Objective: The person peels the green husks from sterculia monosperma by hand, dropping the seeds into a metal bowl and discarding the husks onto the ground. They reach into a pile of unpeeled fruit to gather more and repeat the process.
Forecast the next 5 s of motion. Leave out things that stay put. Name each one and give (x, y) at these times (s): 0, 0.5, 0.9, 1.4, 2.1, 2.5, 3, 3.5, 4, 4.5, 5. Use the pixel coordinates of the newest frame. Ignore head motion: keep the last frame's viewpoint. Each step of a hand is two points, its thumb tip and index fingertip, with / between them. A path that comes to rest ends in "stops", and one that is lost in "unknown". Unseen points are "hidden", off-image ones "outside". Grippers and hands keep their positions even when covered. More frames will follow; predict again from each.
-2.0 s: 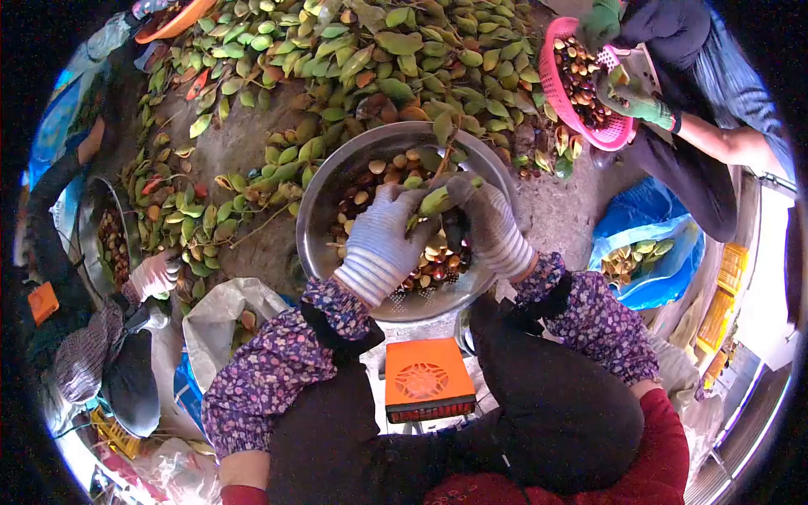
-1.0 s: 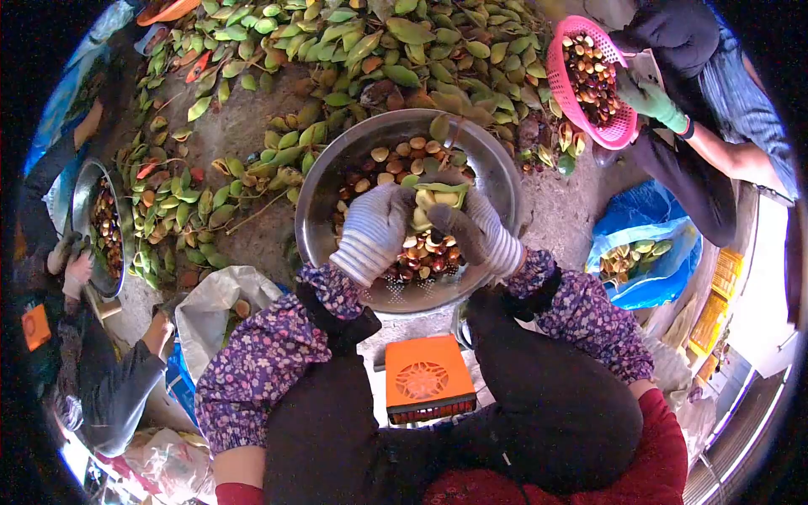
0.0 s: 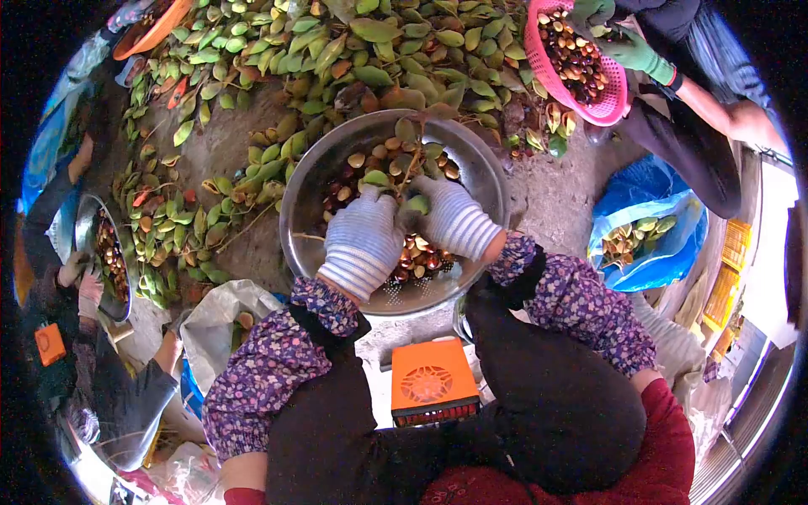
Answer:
sprig of green sterculia pods: (404, 183) (414, 190) (377, 176) (376, 176) (380, 170) (379, 176) (369, 172) (377, 182) (376, 185) (388, 196) (454, 216)
left hand: (392, 219)/(385, 213) (424, 168)/(398, 159) (374, 182)/(368, 167) (390, 203)/(391, 195) (408, 215)/(415, 204) (400, 210)/(404, 212) (387, 193)/(383, 209) (384, 200)/(381, 207) (377, 209)/(379, 192) (398, 231)/(409, 201) (452, 258)/(457, 218)
right hand: (409, 217)/(412, 193) (425, 216)/(421, 193) (438, 227)/(427, 211) (435, 172)/(424, 180) (411, 193)/(425, 173) (438, 200)/(425, 180) (401, 224)/(399, 199) (425, 224)/(404, 196) (430, 203)/(422, 179) (426, 190)/(443, 173) (490, 215)/(473, 188)

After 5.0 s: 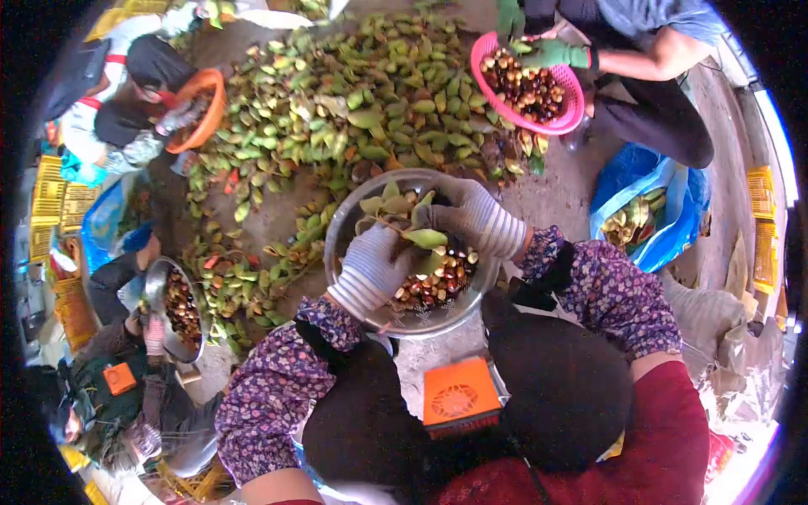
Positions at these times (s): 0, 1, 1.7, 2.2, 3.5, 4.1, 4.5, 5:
sprig of green sterculia pods: (407, 221) (451, 387) (430, 336) (366, 334) (358, 285) (388, 280) (395, 289) (384, 304)
left hand: (416, 249)/(414, 224) (425, 335)/(444, 272) (392, 266)/(397, 272) (339, 275)/(346, 280) (255, 252)/(320, 219) (335, 246)/(339, 228) (393, 273)/(375, 232) (395, 279)/(356, 237)
right hand: (420, 213)/(413, 203) (514, 358)/(484, 301) (418, 308)/(403, 265) (377, 303)/(355, 274) (407, 284)/(376, 255) (403, 262)/(396, 248) (393, 264)/(396, 247) (361, 280)/(361, 248)

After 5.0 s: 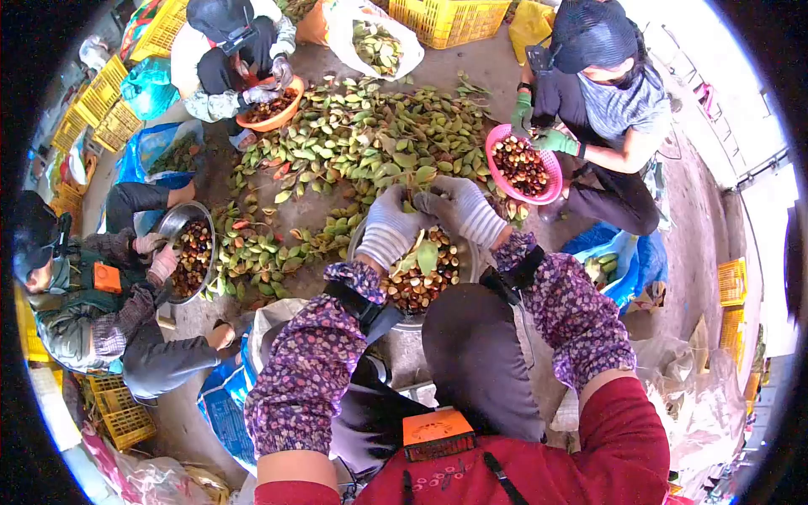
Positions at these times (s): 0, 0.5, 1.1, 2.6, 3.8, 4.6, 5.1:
sprig of green sterculia pods: (420, 227) (421, 230) (422, 226) (415, 231) (424, 217) (413, 223) (400, 213)
left hand: (431, 214)/(414, 193) (426, 212)/(420, 189) (426, 200)/(429, 193) (415, 188)/(405, 201) (412, 208)/(414, 204) (397, 200)/(409, 193) (387, 189)/(383, 189)
right hand: (421, 199)/(421, 192) (431, 195)/(427, 196) (444, 203)/(438, 203) (418, 244)/(417, 225) (438, 208)/(432, 209) (412, 209)/(414, 188) (405, 206)/(409, 191)

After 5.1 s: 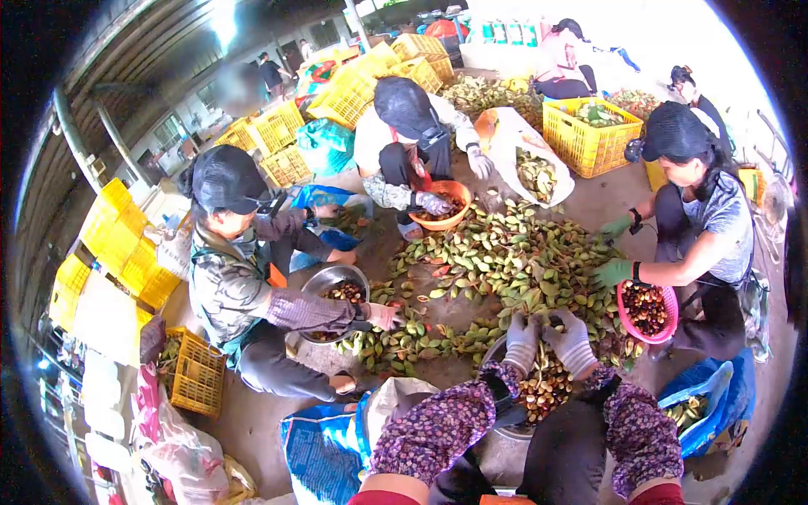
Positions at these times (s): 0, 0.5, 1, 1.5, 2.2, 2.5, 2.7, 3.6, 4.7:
sprig of green sterculia pods: (540, 335) (542, 345) (554, 341) (550, 337) (510, 316) (524, 315) (532, 307) (546, 310) (566, 322)
left hand: (535, 314)/(531, 313) (535, 326)/(537, 323) (550, 322)/(551, 326) (546, 320)/(549, 320) (501, 288)/(512, 289) (506, 281)/(520, 295) (516, 280)/(530, 282) (512, 281)/(535, 277) (548, 294)/(553, 305)
right hand: (546, 330)/(551, 319) (549, 343)/(551, 329) (555, 343)/(562, 330) (546, 347)/(551, 329) (556, 359)/(555, 354) (546, 336)/(527, 342) (555, 329)/(548, 331) (581, 320)/(551, 323) (589, 315)/(579, 316)

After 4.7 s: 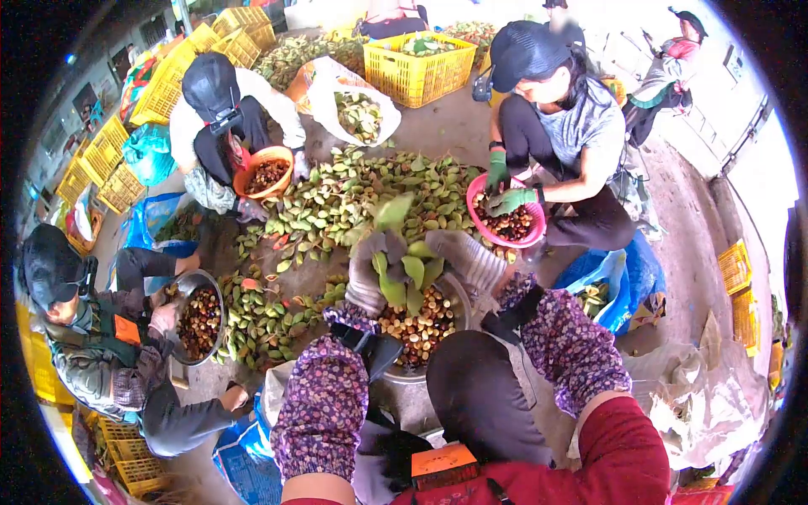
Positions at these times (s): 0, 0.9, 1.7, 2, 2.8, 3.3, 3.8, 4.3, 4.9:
sprig of green sterculia pods: (404, 259) (382, 243) (422, 271) (420, 293) (463, 340) (454, 369) (446, 386) (253, 465) hidden
left hand: (369, 236)/(380, 246) (407, 257)/(411, 260) (441, 295)/(427, 275) (454, 301)/(446, 288) (454, 341)/(453, 323) (449, 362)/(446, 342) (440, 371)/(441, 350) (254, 475)/(274, 458) (317, 400)/(312, 396)
right hand: (430, 243)/(419, 247) (431, 237)/(425, 227) (451, 254)/(444, 251) (459, 273)/(446, 263) (476, 327)/(461, 296) (461, 356)/(439, 327) (428, 357)/(426, 348) (472, 350)/(459, 331) (551, 278)/(546, 269)

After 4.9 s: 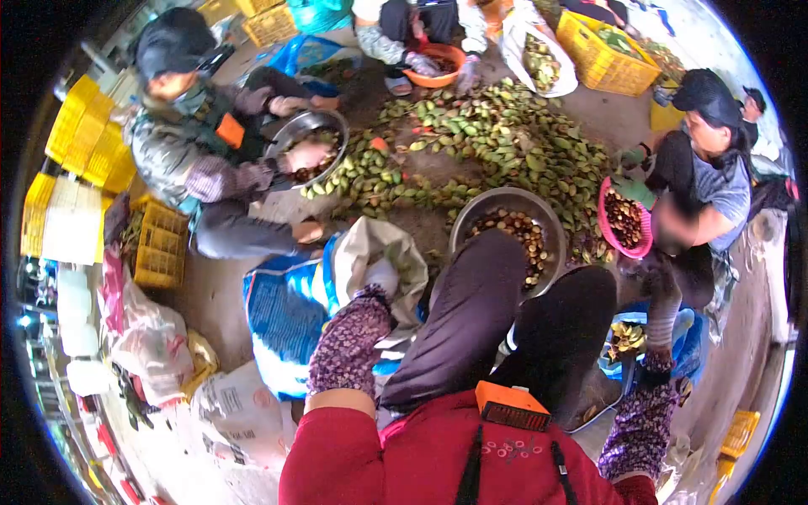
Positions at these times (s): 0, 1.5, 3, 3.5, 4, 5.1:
metal colander bowl of seeds: (508, 245) (502, 258) (507, 247) (494, 280) (494, 280) (499, 242)
handful of green and brown pods: hidden hidden hidden (498, 239) (500, 206) hidden
left hand: (391, 268)/(388, 263) (420, 262)/(421, 262) (454, 240)/(447, 243) (448, 229)/(444, 249) (496, 186)/(503, 195) (467, 214)/(459, 216)
right hand: (655, 274)/(655, 264) (564, 245)/(557, 245) (543, 240)/(537, 237) (535, 270)/(528, 271) (519, 217)/(514, 205) (548, 228)/(544, 225)

